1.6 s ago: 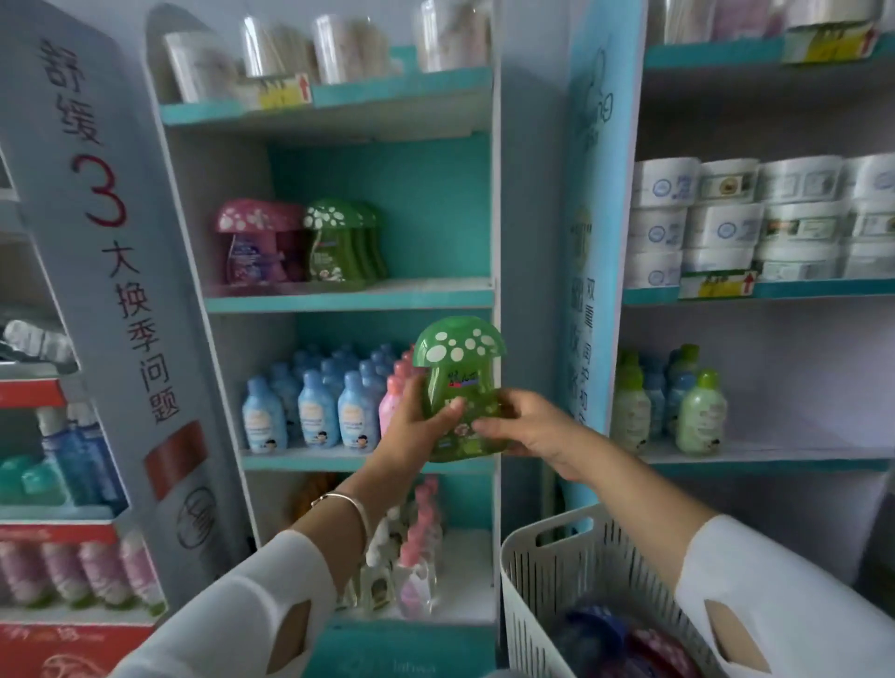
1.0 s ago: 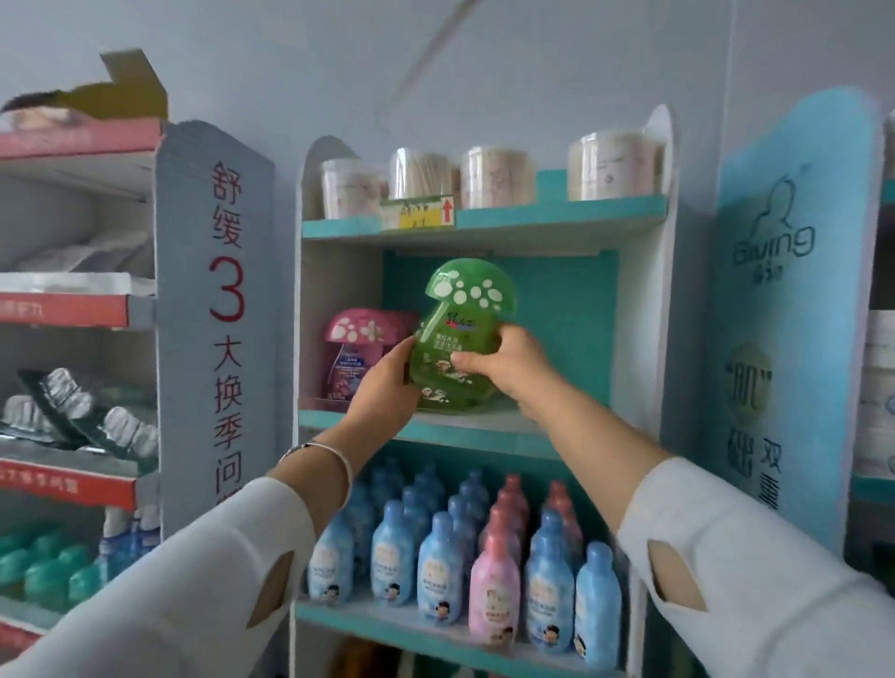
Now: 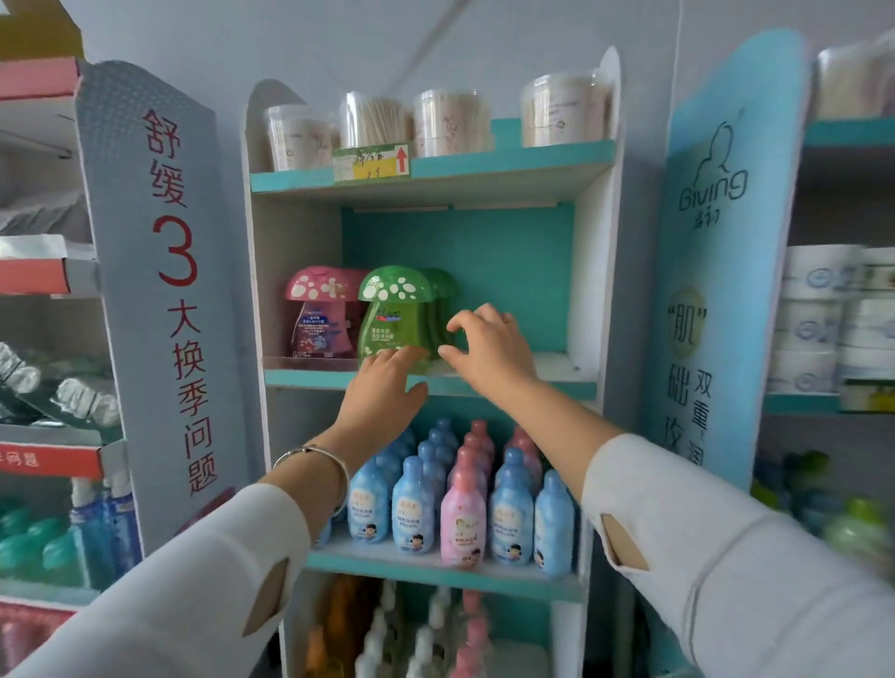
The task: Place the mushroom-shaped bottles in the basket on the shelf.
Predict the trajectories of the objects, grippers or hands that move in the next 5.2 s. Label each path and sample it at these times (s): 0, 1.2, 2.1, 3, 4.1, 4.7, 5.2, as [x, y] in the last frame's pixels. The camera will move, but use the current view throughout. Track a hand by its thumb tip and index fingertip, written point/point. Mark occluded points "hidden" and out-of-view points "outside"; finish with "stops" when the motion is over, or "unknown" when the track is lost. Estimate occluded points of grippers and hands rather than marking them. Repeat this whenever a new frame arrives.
green mushroom-shaped bottle: hidden outside outside outside outside outside [613, 532]
left hand: [419, 380]/[423, 345] outside outside outside outside outside [608, 535]/[580, 483]
right hand: [440, 342]/[451, 322] outside outside outside outside outside [594, 561]/[593, 517]

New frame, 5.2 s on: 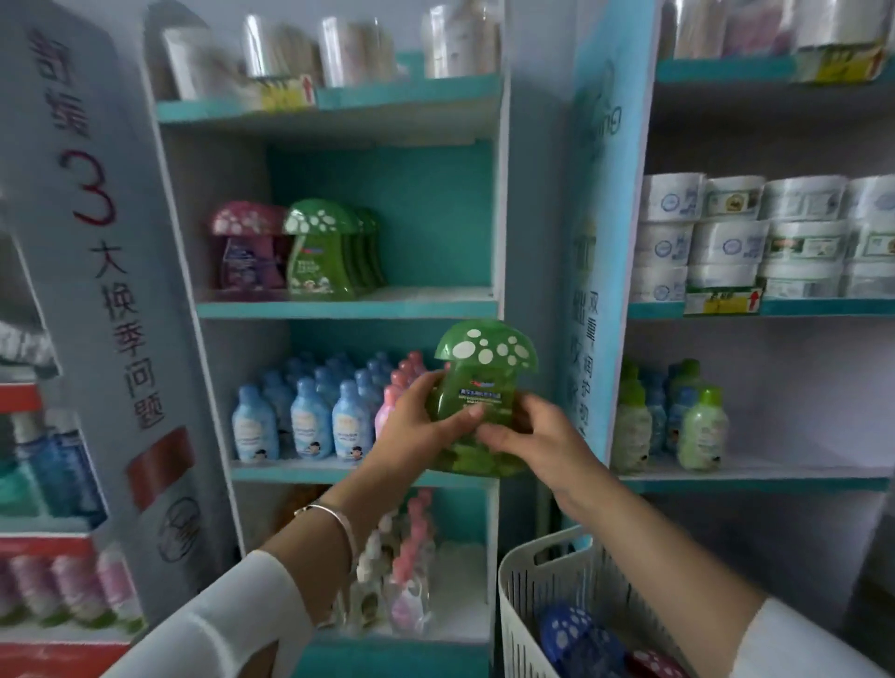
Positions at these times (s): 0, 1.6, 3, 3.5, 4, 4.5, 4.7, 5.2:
green mushroom-shaped bottle: [480, 397] [678, 563] [389, 243] [384, 222] [382, 222] [383, 224] [384, 229] [390, 233]
green mushroom-shaped bottle: hidden outside [435, 220] [429, 233] [429, 253] [427, 249] [425, 252] [426, 244]
left hand: [483, 405]/[466, 371] [677, 592]/[651, 548] [396, 267]/[378, 252] [396, 241]/[380, 240] [399, 239]/[372, 231] [397, 246]/[374, 242] [399, 250]/[375, 242] [401, 252]/[379, 247]
right hand: [474, 427]/[477, 397] outside/[730, 639] [424, 194]/[449, 170] [413, 196]/[419, 188] [403, 251]/[422, 240] [412, 260]/[411, 263] [410, 261]/[409, 265] [423, 240]/[420, 244]

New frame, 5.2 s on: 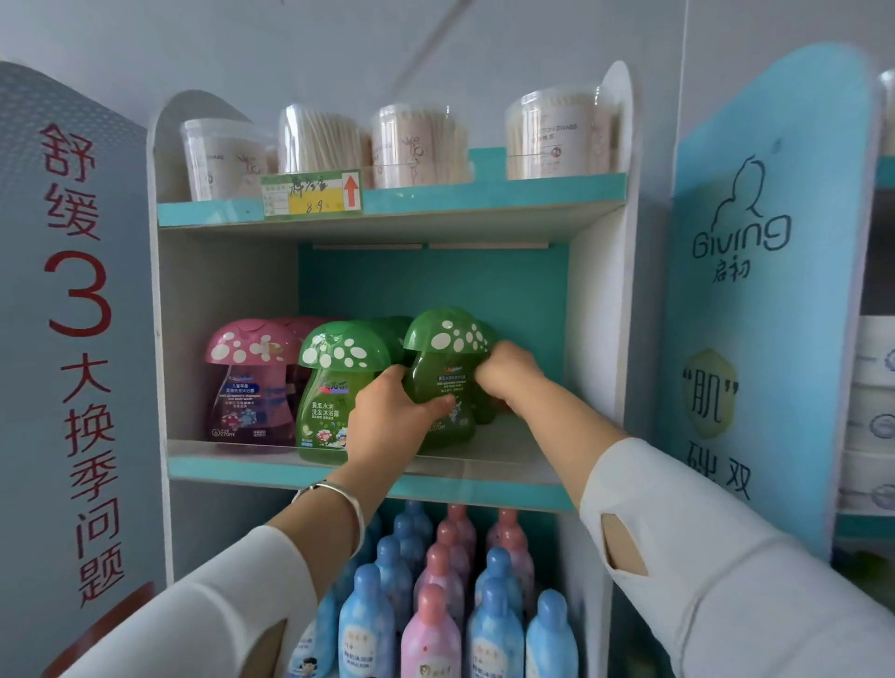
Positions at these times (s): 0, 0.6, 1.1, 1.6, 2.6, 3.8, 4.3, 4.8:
green mushroom-shaped bottle: [445, 376] [461, 366] [474, 357] [490, 385] [460, 374] stops
green mushroom-shaped bottle: [485, 375] [465, 369] [445, 363] [445, 363] hidden hidden hidden hidden
left hand: [456, 395]/[425, 384] [471, 402]/[454, 362] [434, 396]/[434, 347] [462, 426]/[461, 389] [445, 424]/[444, 401] outside outside outside
right hand: [481, 368]/[477, 371] [433, 366]/[451, 360] [461, 331]/[463, 345] [473, 402]/[492, 386] [446, 407]/[458, 396] outside unknown

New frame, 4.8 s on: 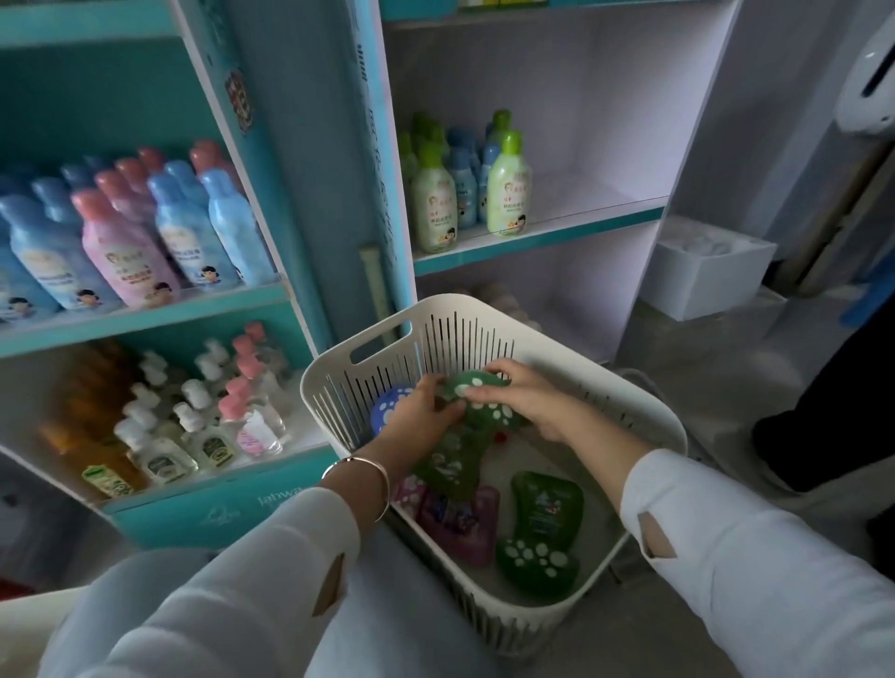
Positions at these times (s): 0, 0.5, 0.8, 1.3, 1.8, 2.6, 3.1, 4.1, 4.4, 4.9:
green mushroom-shaped bottle: [463, 431] [410, 297] [132, 84] outside outside outside stops
green mushroom-shaped bottle: [541, 534] [541, 534] [541, 534] [541, 534] [541, 534] [541, 534] [541, 534] [554, 544] [505, 500] [361, 282]
left hand: [467, 398]/[449, 374] [424, 327]/[408, 301] [190, 142]/[162, 107] outside outside [119, 122]/[149, 117] [422, 350]/[429, 341] [485, 437]/[484, 430] [481, 426]/[483, 422] [379, 289]/[353, 266]
right hand: [459, 389]/[471, 377] [425, 272]/[422, 273] [162, 148]/[182, 126] outside outside [138, 82]/[121, 81] [443, 351]/[428, 347] [523, 477]/[520, 472] [527, 482]/[507, 469] [390, 322]/[386, 299]

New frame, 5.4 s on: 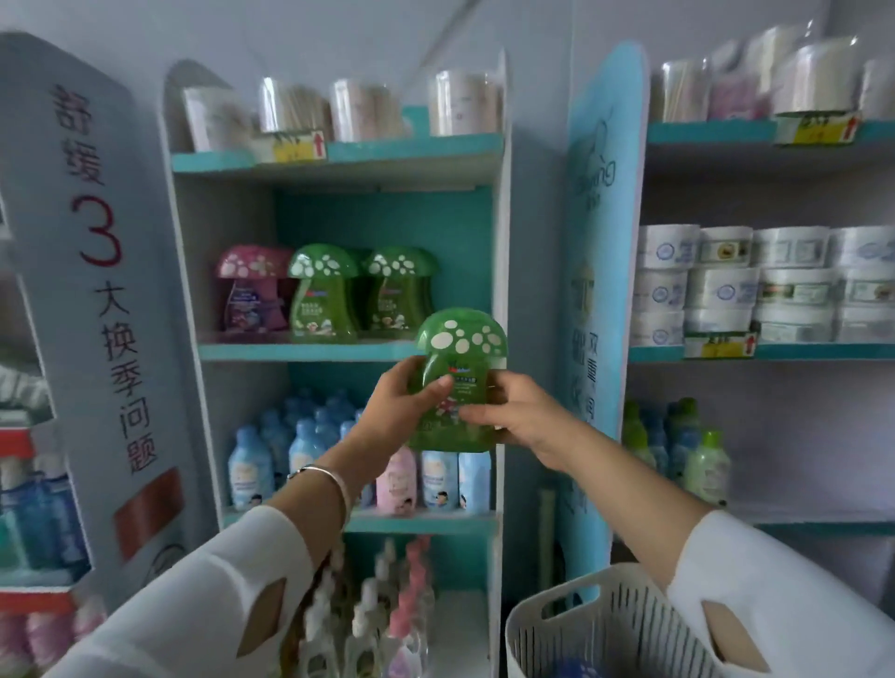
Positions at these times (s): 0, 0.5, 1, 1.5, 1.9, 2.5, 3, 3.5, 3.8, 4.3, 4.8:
green mushroom-shaped bottle: [459, 379] [400, 285] [396, 295] stops
left hand: [452, 378]/[446, 364] [372, 324]/[374, 282] [377, 342]/[368, 294] [449, 389]/[457, 364] [577, 570]/[582, 549] [591, 670]/[595, 659] outside/[592, 677] outside outside outside outside
right hand: [454, 412]/[456, 382] [392, 315]/[409, 288] [384, 322]/[403, 306] [461, 363]/[468, 347] [584, 557]/[570, 542] outside outside outside outside outside outside/[652, 675]

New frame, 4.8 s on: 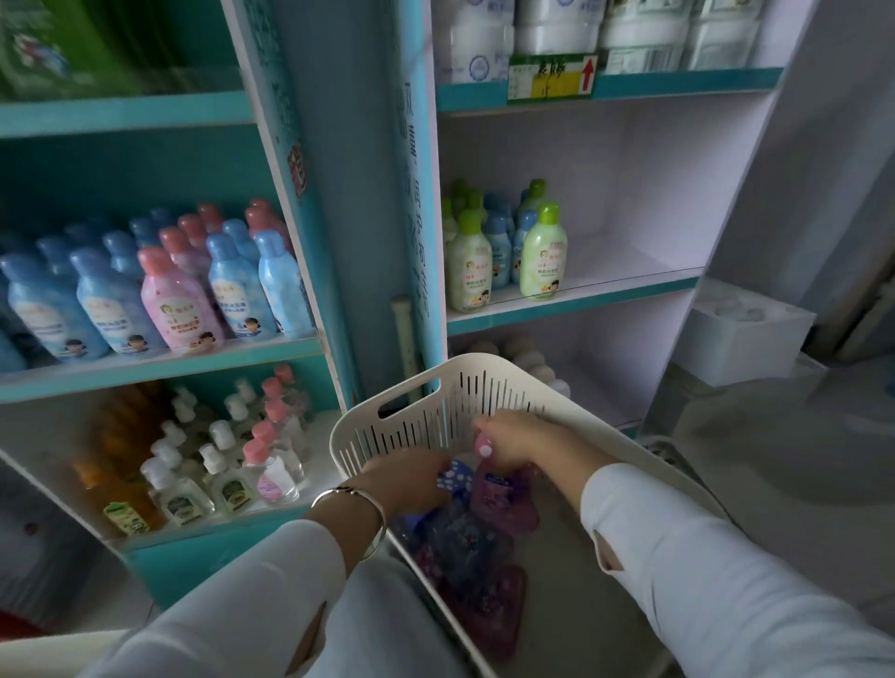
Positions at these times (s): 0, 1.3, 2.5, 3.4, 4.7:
pink mushroom-shaped bottle: [502, 482] outside [369, 362] [57, 215] outside
blue mushroom-shaped bottle: [459, 528] hidden [428, 510] [343, 311] outside
left hand: [446, 490]/[445, 473] [27, 120]/outside [407, 393]/[380, 356] [232, 263]/[185, 217] outside
right hand: [492, 458]/[480, 440] outside/[32, 105] [416, 502]/[423, 457] [296, 319]/[341, 199] [130, 14]/outside

